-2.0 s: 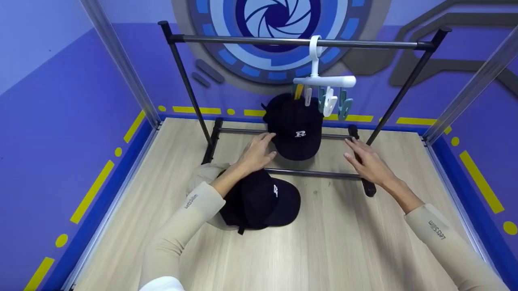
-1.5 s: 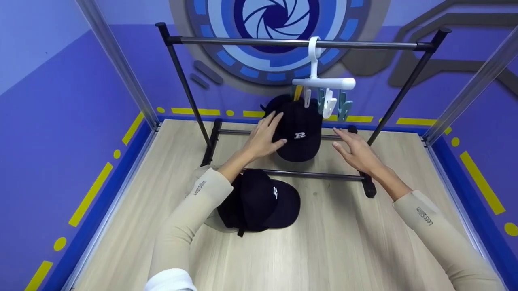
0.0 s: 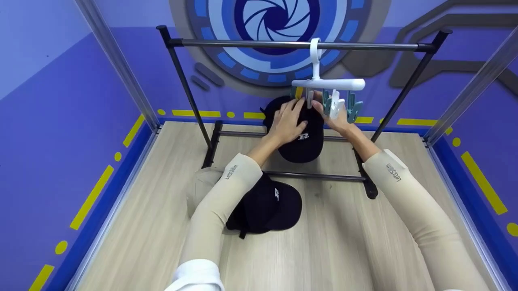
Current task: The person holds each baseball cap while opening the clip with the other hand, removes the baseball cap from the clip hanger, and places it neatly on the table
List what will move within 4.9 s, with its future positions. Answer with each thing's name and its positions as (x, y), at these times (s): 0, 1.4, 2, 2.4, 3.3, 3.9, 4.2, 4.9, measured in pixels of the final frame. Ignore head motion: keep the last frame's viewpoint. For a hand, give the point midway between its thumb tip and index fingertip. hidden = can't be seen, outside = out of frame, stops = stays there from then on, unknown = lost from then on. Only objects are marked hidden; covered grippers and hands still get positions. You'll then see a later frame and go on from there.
black baseball cap with white logo: (300, 134) (299, 139) (298, 143) (297, 146) (295, 149) (295, 152) (296, 155) (300, 172)
left hand: (307, 112) (306, 110) (309, 115) (310, 121) (309, 125) (309, 128) (311, 130) (320, 146)
right hand: (315, 100) (310, 95) (314, 97) (313, 97) (321, 109) (339, 113) (343, 117) (347, 126)

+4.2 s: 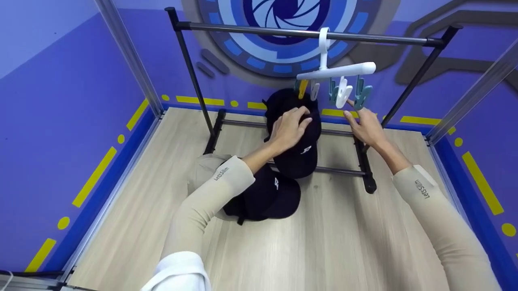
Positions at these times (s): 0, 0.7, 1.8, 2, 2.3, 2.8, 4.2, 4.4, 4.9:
black baseball cap with white logo: (298, 145) (301, 162) (303, 191) (303, 194) (302, 197) (300, 199) (288, 200) stops
left hand: (314, 121) (322, 137) (321, 168) (320, 174) (315, 175) (300, 176) (270, 180) (269, 180) (267, 154)
right hand: (346, 109) (350, 119) (353, 128) (353, 130) (353, 132) (354, 135) (351, 144) (352, 145) (348, 142)

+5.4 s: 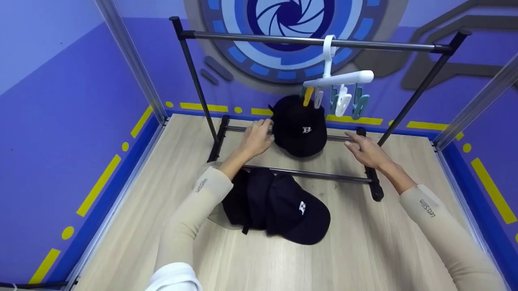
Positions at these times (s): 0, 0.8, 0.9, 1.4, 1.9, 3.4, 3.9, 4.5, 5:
black baseball cap with white logo: (302, 128) (303, 126) (302, 125) (302, 124) (305, 129) (303, 139) (301, 141) (308, 148) (318, 154)
white clip hanger with colored pegs: (332, 80) (332, 80) (332, 80) (337, 80) stops
left hand: (275, 133) (296, 108) (298, 107) (303, 104) (307, 109) (308, 120) (309, 120) (319, 125) (330, 131)
right hand: (347, 140) (321, 117) (319, 115) (312, 97) (314, 96) (317, 98) (332, 109) (347, 120) (353, 124)

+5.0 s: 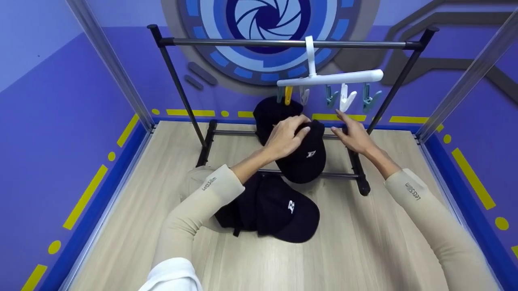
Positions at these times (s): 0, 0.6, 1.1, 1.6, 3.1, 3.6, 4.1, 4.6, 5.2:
black baseball cap with white logo: (303, 153) (311, 173) (315, 205) (307, 211) stops
left hand: (313, 129) (328, 149) (323, 180) (294, 189) (260, 155) (260, 139) (268, 130) (271, 123) (276, 111)
right hand: (336, 122) (344, 129) (341, 134) (344, 138) (351, 154) (347, 155) (338, 152) (323, 142) (317, 139)

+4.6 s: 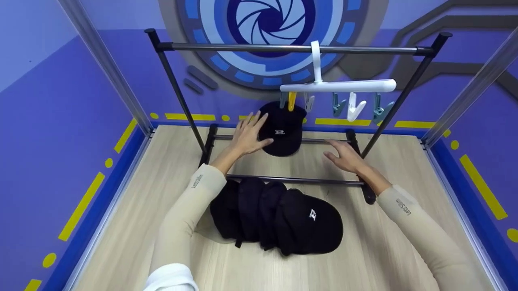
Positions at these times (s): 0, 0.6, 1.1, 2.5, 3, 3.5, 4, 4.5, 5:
black baseball cap with white logo: (281, 129) (282, 129) (283, 132) (287, 153) (285, 152) (284, 153) (288, 155) (286, 155) (280, 153)
white clip hanger with colored pegs: (325, 86) (325, 86) (325, 86) (354, 82) (352, 82) (350, 83) (351, 84) (352, 86) (346, 90)
left hand: (273, 129) (279, 117) (283, 114) (289, 134) (289, 134) (289, 136) (291, 141) (294, 139) (291, 131)
right hand: (328, 149) (322, 146) (330, 145) (297, 123) (294, 121) (293, 119) (294, 118) (297, 111) (307, 122)

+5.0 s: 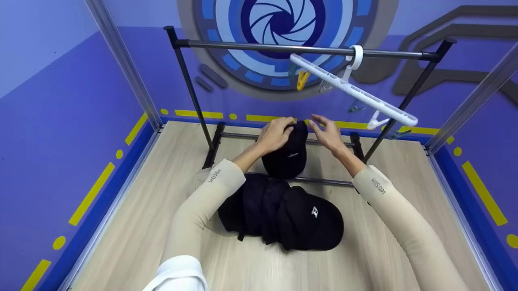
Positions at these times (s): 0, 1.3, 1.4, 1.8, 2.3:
black baseball cap with white logo: (286, 150) (289, 154) (289, 155) (303, 164) (316, 195)
left hand: (298, 130) (308, 126) (310, 127) (320, 131) (337, 164)
right hand: (313, 122) (343, 143) (345, 146) (351, 151) (359, 157)

